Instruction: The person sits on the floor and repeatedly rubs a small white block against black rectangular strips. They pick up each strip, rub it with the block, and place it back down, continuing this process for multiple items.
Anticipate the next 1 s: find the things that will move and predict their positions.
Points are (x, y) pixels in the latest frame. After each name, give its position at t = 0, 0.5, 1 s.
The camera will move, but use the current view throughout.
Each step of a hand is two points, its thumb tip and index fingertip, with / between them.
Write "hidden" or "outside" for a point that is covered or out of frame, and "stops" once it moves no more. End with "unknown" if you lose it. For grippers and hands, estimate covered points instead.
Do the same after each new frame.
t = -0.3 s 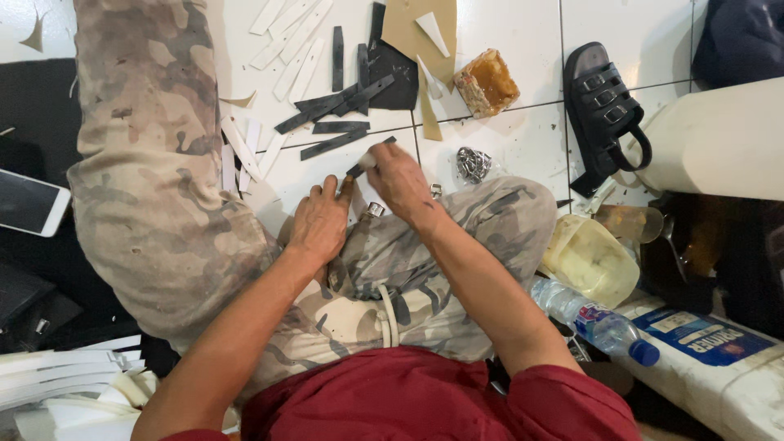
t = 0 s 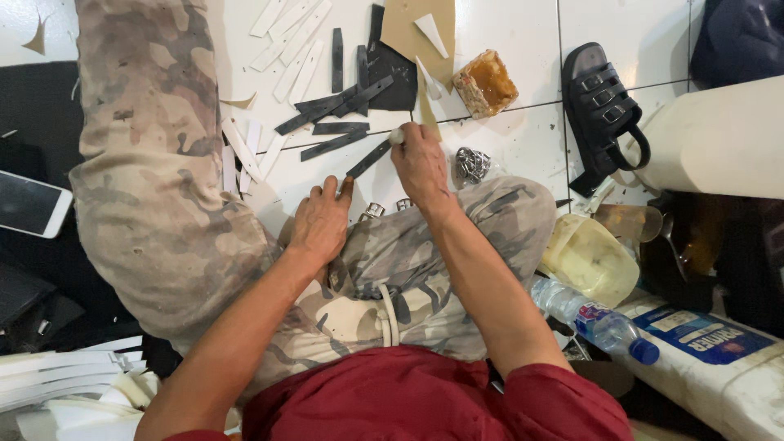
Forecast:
small white block: (397, 137) (401, 132) (355, 171)
left hand: (341, 215)/(349, 179) (337, 217)/(349, 179) (318, 190)/(325, 175)
right hand: (397, 147)/(402, 131) (401, 141)/(406, 127) (362, 177)/(363, 162)

